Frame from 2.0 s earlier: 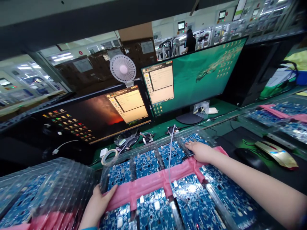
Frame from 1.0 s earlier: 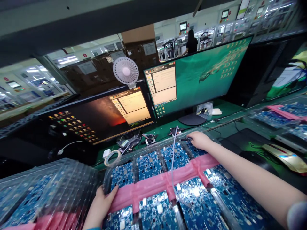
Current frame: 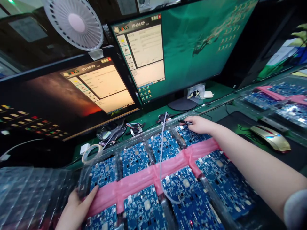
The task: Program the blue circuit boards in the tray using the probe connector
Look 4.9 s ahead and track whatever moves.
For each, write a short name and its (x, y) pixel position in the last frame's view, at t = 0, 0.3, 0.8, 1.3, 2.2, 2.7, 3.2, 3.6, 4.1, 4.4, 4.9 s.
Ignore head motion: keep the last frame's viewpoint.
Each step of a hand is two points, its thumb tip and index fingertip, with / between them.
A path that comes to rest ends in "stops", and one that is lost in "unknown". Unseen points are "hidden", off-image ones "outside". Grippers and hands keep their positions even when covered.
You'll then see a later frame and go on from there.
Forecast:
black marker pen: (186, 123) (185, 122) (184, 124) (181, 129) (183, 137) (181, 139) (179, 146) (178, 142) (183, 130) (181, 127) (181, 121)
left hand: (96, 185)/(87, 184) (96, 184)/(87, 185) (95, 185)/(85, 185) (96, 185)/(85, 185) (95, 186)/(82, 187) (94, 187)/(84, 186) (93, 189)/(81, 188) (91, 189)/(80, 188) (94, 187)/(83, 186) stops
right hand: (190, 126)/(180, 126) (186, 125)/(181, 127) (187, 127)/(182, 130) (183, 132)/(176, 128) (191, 138)/(179, 135) (191, 140)/(178, 134) (189, 148)/(179, 142) (189, 144)/(177, 139) (190, 133)/(187, 125) (183, 130)/(184, 125) (184, 126)/(181, 119)

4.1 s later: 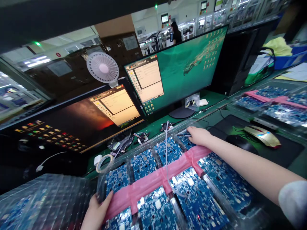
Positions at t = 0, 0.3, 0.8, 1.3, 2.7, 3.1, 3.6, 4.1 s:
black marker pen: (184, 135) (183, 132) (182, 127) (184, 129) (186, 133) stops
left hand: (111, 190)/(101, 191) (112, 191)/(101, 191) (112, 190)/(101, 192) (111, 191)/(102, 191) (109, 189)/(97, 187) (142, 174)/(132, 160) (145, 176)/(134, 159) (145, 178)/(135, 160)
right hand: (191, 137)/(188, 131) (184, 135)/(185, 131) (185, 131)/(181, 126) (186, 131)/(184, 128) (188, 136)/(182, 131) stops

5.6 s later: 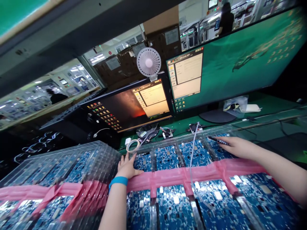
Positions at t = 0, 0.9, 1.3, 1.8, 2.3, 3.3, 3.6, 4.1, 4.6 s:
left hand: (141, 172)/(135, 154) (142, 173)/(136, 158) (141, 171)/(134, 156) (147, 170)/(142, 161) (152, 169)/(143, 159) (189, 158)/(183, 143) (189, 159)/(182, 142) (189, 159)/(182, 145) (187, 157)/(183, 144)

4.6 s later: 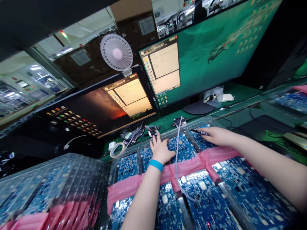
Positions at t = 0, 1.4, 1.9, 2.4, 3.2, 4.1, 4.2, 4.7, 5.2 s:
black marker pen: (201, 132) (201, 132) (203, 131) (210, 145) (208, 154) (210, 153) stops
left hand: (173, 155)/(169, 142) (173, 153)/(168, 140) (174, 148)/(169, 140) stops
right hand: (202, 136)/(195, 130) (203, 135)/(196, 130) (203, 134)/(197, 129) (217, 152)/(222, 152) (218, 160)/(219, 160) (215, 160)/(214, 159) stops

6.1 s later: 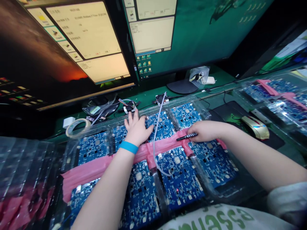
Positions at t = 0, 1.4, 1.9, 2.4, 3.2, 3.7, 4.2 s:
black marker pen: (187, 137) (195, 137) (194, 144) (191, 147) (166, 161) (161, 166) (158, 168)
left hand: (153, 126)/(147, 119) (148, 130)/(143, 120) (133, 179)/(128, 162) (132, 174)/(125, 158) (130, 182)/(131, 173) (119, 187)/(120, 176) (121, 184)/(122, 176)
right hand: (191, 140)/(193, 141) (196, 140)/(187, 136) (198, 148)/(187, 141) (198, 147)/(185, 142) (175, 160)/(164, 150) (166, 167)/(156, 156) (167, 167)/(156, 158)

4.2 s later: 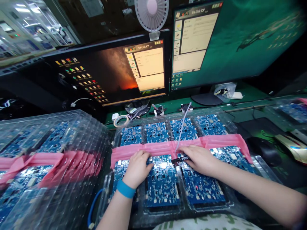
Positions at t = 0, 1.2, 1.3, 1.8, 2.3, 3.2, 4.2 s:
black marker pen: (181, 159) (195, 148) (194, 148) (193, 148) (194, 147) (195, 147) (200, 139)
left hand: (152, 163)/(152, 157) (116, 171)/(119, 160) (116, 171)/(120, 160) (117, 171)/(121, 162) (117, 170)/(120, 159) (123, 142)/(116, 135) (129, 141)/(122, 136)
right hand: (189, 160)/(179, 150) (195, 150)/(188, 142) (194, 151)/(188, 142) (194, 151)/(187, 143) (193, 150)/(187, 143) (204, 146)/(192, 142) (201, 142)/(193, 139)

